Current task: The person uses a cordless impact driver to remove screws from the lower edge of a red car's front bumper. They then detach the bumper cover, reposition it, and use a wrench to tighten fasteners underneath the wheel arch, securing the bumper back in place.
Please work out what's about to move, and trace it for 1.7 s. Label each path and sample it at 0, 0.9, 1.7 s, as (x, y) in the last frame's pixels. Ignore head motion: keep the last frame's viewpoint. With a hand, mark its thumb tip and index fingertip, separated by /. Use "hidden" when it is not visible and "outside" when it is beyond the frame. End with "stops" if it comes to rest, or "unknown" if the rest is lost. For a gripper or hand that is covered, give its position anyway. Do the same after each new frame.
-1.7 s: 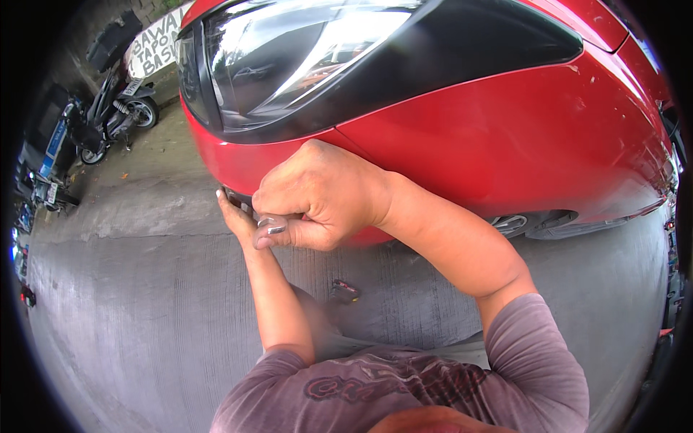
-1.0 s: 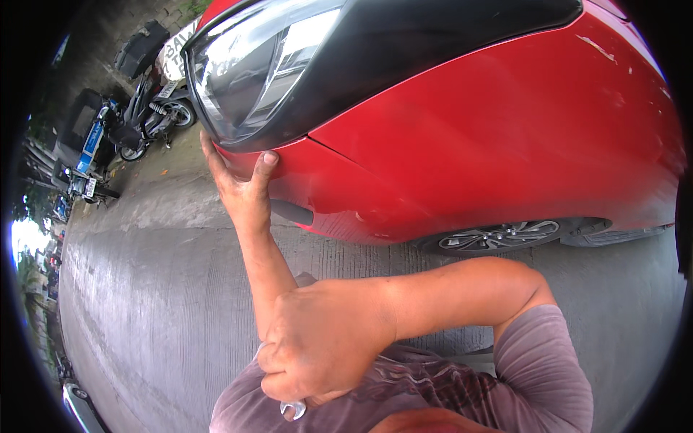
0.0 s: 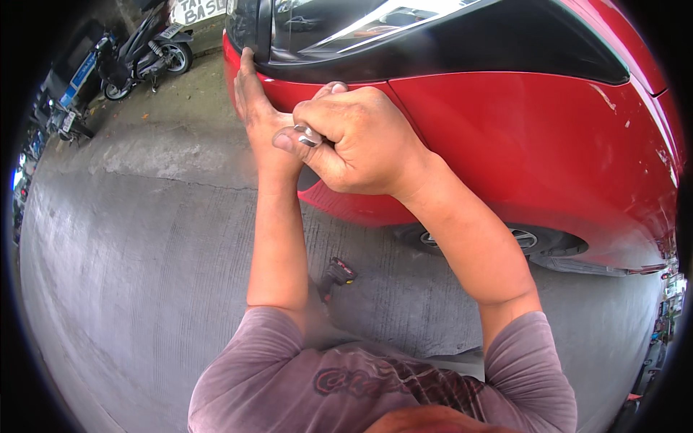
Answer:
small silver open-end wrench: (307, 135) (445, 264) (443, 249)
left hand: (339, 89)/(248, 53) (345, 95)/(248, 51) (326, 88)/(233, 33)
right hand: (281, 146)/(315, 143) (435, 262)/(429, 260) (450, 234)/(439, 220)

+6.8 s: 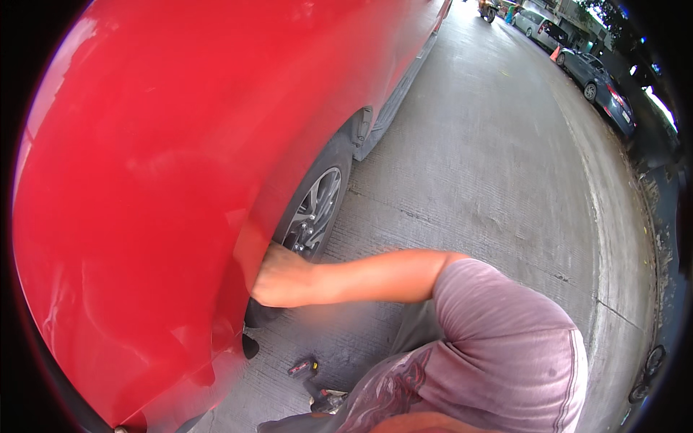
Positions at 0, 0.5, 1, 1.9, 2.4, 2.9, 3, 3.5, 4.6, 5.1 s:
small silver open-end wrench: hidden (254, 348) (253, 322) (267, 339) (239, 335) (277, 326) (299, 327) (299, 327) (325, 348) (287, 332)
right hand: (240, 292)/(229, 272) (260, 357)/(263, 358) (251, 331)/(256, 331) (269, 348)/(266, 352) (246, 343)/(241, 339) (224, 285)/(216, 278) (253, 290)/(242, 287) (357, 334)/(339, 334) (369, 320)/(364, 319) (362, 326)/(360, 324)

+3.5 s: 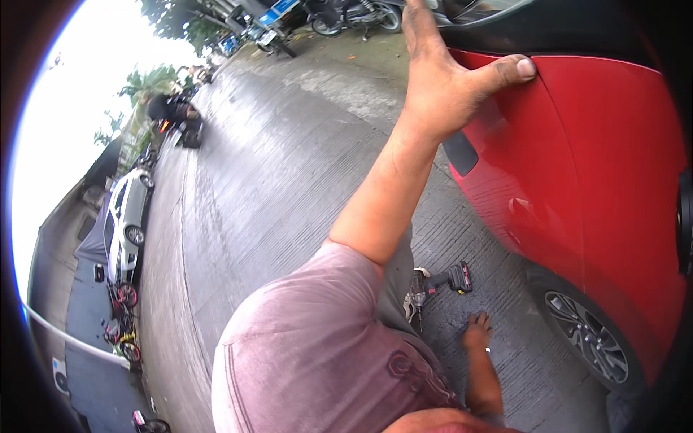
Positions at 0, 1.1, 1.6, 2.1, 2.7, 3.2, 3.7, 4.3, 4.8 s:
small silver open-end wrench: (487, 350) (478, 345) (510, 339) (587, 313) (596, 300) (553, 251) (584, 270) (560, 246) (580, 310)
right hand: (472, 333)/(479, 315) (479, 351)/(482, 346) (479, 343)/(480, 341) (596, 313)/(582, 303) (602, 299)/(590, 290) (536, 264)/(533, 256) (612, 272)/(616, 249) (548, 254)/(537, 240) (568, 303)/(576, 282)

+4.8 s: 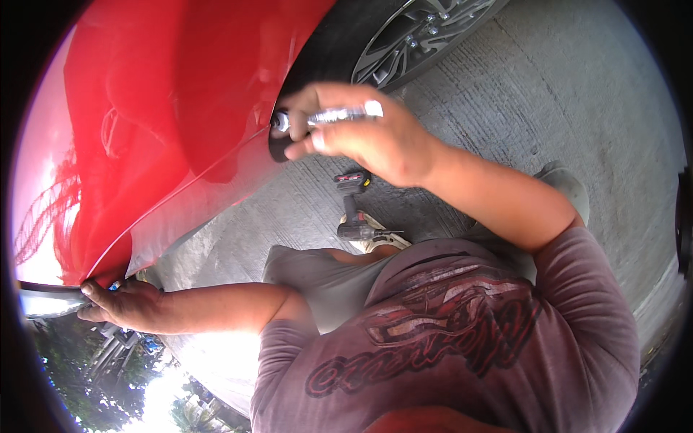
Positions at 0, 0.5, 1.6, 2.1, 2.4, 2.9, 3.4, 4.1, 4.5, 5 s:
small silver open-end wrench: (328, 116) (308, 137) (318, 124) (330, 128) (331, 128) (323, 139) (322, 154) (342, 169) (329, 164) (340, 155)
red front bumper cover: (186, 211) (186, 211) (186, 211) (186, 211) (186, 206) (194, 196) (190, 201) (203, 208) (194, 224) (208, 217)
left hand: (84, 272)/(82, 304) (85, 269)/(82, 301) (90, 262)/(76, 283) (105, 262)/(86, 296) (110, 244)/(86, 292) (120, 255)/(83, 292) (134, 264)/(82, 295) (163, 285)/(95, 290) (132, 290)/(111, 280) (139, 281)/(127, 267)
right hand: (312, 143)/(287, 129) (314, 150)/(301, 132) (284, 117)/(280, 118) (303, 126)/(317, 109) (300, 125)/(295, 85) (300, 132)/(303, 104) (301, 159)/(312, 126) (304, 196)/(323, 169) (296, 194)/(299, 153) (306, 173)/(299, 143)

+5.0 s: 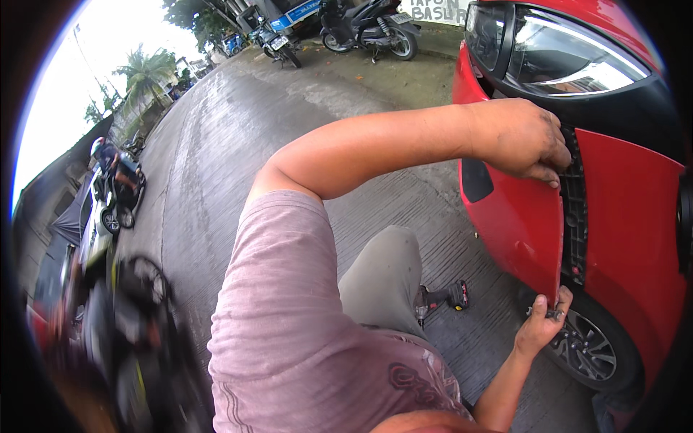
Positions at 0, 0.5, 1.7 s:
small silver open-end wrench: (549, 314) (558, 307) (547, 231)
red front bumper cover: (520, 216) (513, 208) (511, 203)
left hand: (553, 189)/(550, 168) (542, 170)/(540, 148) (528, 170)/(537, 143)
right hand: (541, 295)/(553, 288) (546, 288)/(553, 290) (541, 199)/(553, 179)

